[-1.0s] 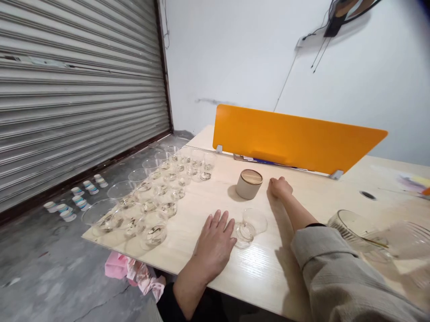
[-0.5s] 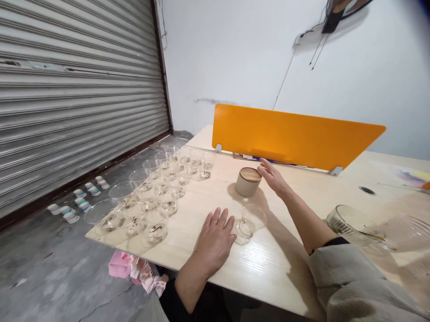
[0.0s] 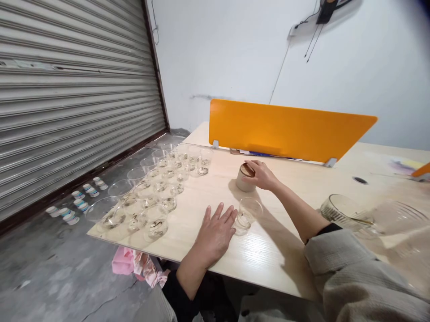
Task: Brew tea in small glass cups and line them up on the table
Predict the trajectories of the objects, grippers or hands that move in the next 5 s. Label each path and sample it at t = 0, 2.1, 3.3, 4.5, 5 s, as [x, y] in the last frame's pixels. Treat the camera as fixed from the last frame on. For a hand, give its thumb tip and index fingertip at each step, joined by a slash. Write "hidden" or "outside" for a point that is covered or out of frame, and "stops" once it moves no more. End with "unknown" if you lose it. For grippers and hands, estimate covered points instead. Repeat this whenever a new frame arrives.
right hand: [243, 178]/[244, 162] [276, 170]/[274, 171] [262, 246]/[270, 222] [283, 235]/[289, 220] [282, 244]/[286, 225]

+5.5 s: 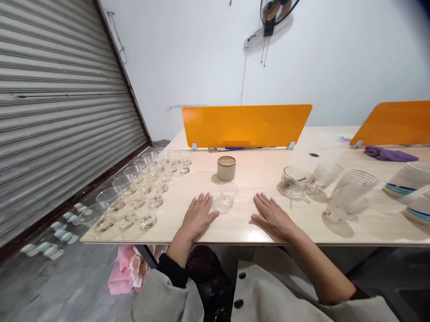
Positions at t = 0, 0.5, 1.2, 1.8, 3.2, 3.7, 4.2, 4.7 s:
right hand: [252, 215]/[252, 198] [273, 213]/[280, 199] [250, 177]/[251, 175] unknown

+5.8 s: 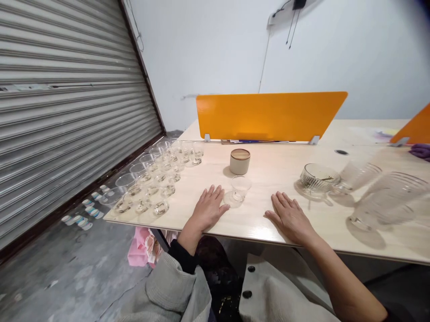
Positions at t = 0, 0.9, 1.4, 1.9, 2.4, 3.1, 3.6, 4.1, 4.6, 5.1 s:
right hand: [267, 210]/[271, 197] [266, 210]/[271, 197] [250, 210]/[251, 194] [246, 209]/[246, 194] [264, 208]/[268, 194] stops

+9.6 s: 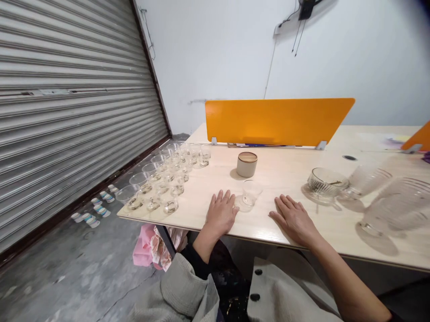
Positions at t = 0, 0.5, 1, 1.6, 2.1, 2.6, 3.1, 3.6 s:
right hand: [272, 211]/[274, 200] [272, 212]/[274, 200] [272, 212]/[275, 200] [272, 211]/[275, 200] [272, 211]/[275, 200] [272, 211]/[274, 200] [272, 211]/[274, 200] [293, 223]/[289, 207]

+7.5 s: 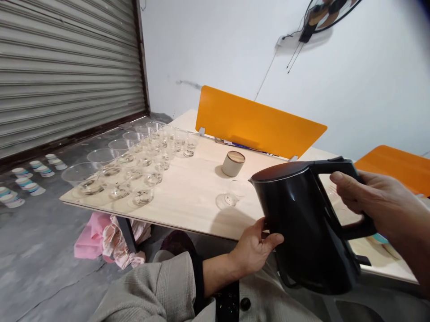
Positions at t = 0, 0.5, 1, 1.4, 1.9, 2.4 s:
black electric kettle: [306, 225] [303, 223] [300, 220] [299, 220] [303, 222] [302, 206]
left hand: [286, 234]/[281, 224] [283, 230]/[279, 223] [279, 229]/[276, 222] [277, 228]/[275, 223] [281, 231]/[278, 221] [275, 227]/[266, 203]

